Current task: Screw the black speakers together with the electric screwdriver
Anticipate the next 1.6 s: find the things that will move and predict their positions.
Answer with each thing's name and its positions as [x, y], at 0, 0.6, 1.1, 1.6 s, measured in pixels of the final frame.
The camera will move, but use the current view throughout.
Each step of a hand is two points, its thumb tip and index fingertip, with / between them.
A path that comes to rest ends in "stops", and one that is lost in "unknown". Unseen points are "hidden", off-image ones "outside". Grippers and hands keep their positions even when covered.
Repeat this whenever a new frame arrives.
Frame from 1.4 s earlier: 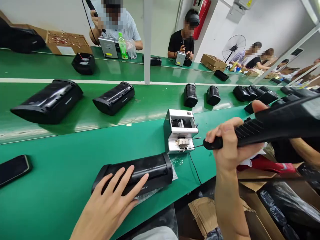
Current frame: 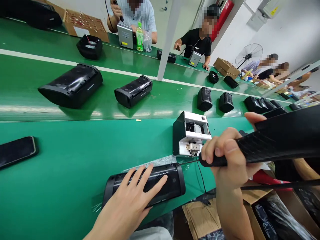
black electric screwdriver: [267, 142] [225, 171] [306, 136] [275, 154]
right hand: [222, 138]/[244, 120] [173, 156]/[187, 158] [250, 130]/[266, 132] [237, 142]/[264, 125]

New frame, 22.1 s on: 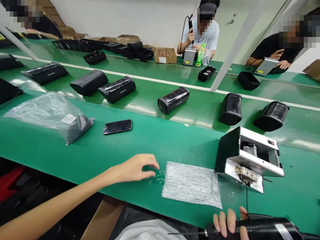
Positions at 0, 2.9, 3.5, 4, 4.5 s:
black electric screwdriver: [253, 231] [242, 219] outside hidden outside
black speaker: [89, 82] [145, 139] [179, 174] [184, 172] [179, 181]
left hand: [156, 170]/[157, 169] [125, 157]/[115, 144] [158, 176]/[162, 192] [194, 193]/[209, 172] [184, 202]/[203, 179]
right hand: [247, 224]/[242, 210] [243, 211]/[238, 201] outside outside outside

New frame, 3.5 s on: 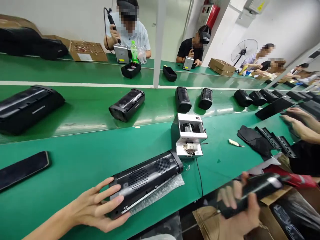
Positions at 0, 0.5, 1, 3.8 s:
black electric screwdriver: [249, 194] [276, 125] [244, 132] [198, 143]
black speaker: [144, 182] [147, 178] [145, 190] [145, 189]
left hand: [117, 202]/[126, 217] [160, 191]/[166, 165] [152, 208]/[164, 174] [118, 173]/[131, 175]
right hand: [249, 193]/[245, 177] [236, 122]/[255, 110] [211, 132]/[225, 119] [183, 134]/[195, 131]

